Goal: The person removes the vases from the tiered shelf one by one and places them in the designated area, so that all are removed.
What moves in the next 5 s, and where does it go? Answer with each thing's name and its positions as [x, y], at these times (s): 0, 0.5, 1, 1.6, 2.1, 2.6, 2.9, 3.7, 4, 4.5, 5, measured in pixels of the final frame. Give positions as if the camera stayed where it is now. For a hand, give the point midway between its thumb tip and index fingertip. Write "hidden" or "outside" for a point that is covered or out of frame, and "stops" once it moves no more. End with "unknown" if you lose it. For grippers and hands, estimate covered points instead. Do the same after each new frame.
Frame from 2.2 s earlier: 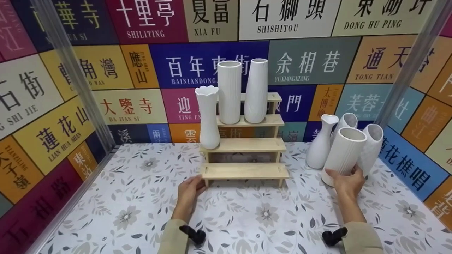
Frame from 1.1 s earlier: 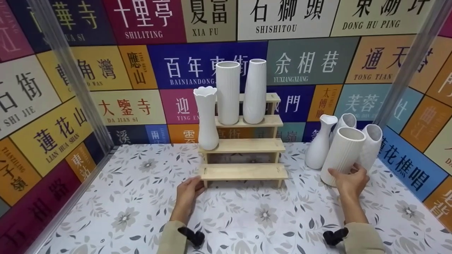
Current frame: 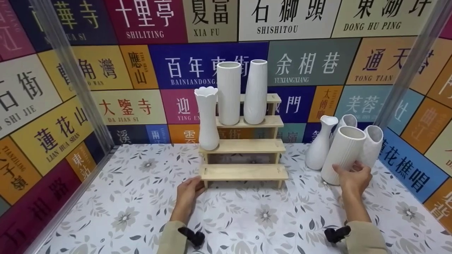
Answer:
right hand: [350, 160] [354, 143] [331, 134] [296, 138] [264, 134] [238, 126] [225, 120] [216, 125] [215, 126] [214, 125] [218, 126]

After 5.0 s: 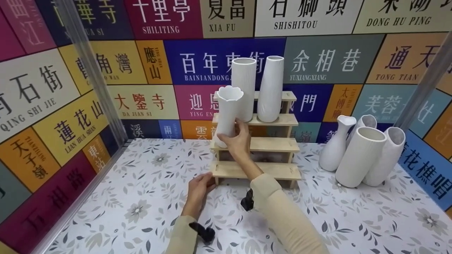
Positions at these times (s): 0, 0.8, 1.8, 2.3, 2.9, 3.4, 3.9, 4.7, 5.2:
white vase with scalloped rim: [227, 118] [253, 127] [315, 140] [325, 147] [328, 155] [327, 156] [328, 157] [332, 155] [332, 155]
right hand: [231, 124] [254, 134] [315, 147] [326, 153] [328, 160] [329, 162] [330, 163] [335, 162] [336, 162]

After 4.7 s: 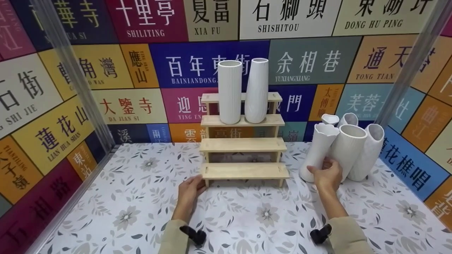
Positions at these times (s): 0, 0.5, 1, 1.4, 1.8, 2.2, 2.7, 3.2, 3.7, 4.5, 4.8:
right hand: [321, 160] [322, 160] [320, 163] [321, 162] [323, 163] [324, 160] [326, 150] [310, 141] [291, 136] [272, 115] [272, 110]

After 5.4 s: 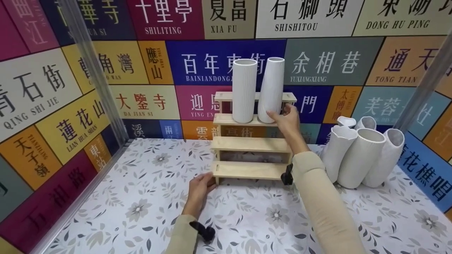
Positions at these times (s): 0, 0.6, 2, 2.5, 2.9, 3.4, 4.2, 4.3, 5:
tall white tapered vase: [271, 90] [271, 91] [276, 93] [288, 101] [300, 115] [325, 135] [371, 152] [374, 154] [387, 168]
right hand: [282, 104] [278, 104] [281, 106] [290, 116] [302, 129] [327, 149] [370, 165] [372, 167] [388, 179]

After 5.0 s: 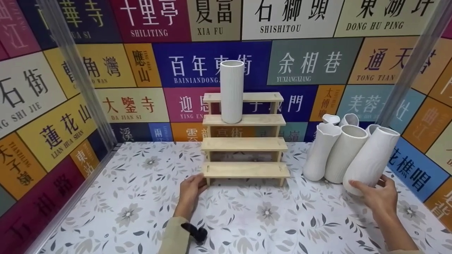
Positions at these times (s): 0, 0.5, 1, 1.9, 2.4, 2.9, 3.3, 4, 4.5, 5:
right hand: [371, 173] [370, 178] [371, 180] [371, 180] [373, 180] [377, 177] [377, 174] [381, 170] [377, 158] [338, 150]

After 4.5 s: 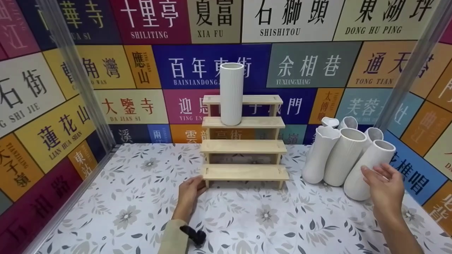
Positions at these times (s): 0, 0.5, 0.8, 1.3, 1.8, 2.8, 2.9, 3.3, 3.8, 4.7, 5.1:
right hand: [376, 161] [337, 153] [309, 135] [278, 123] [258, 113] [241, 107] [241, 107] [240, 110] [243, 108] [240, 104] [238, 104]

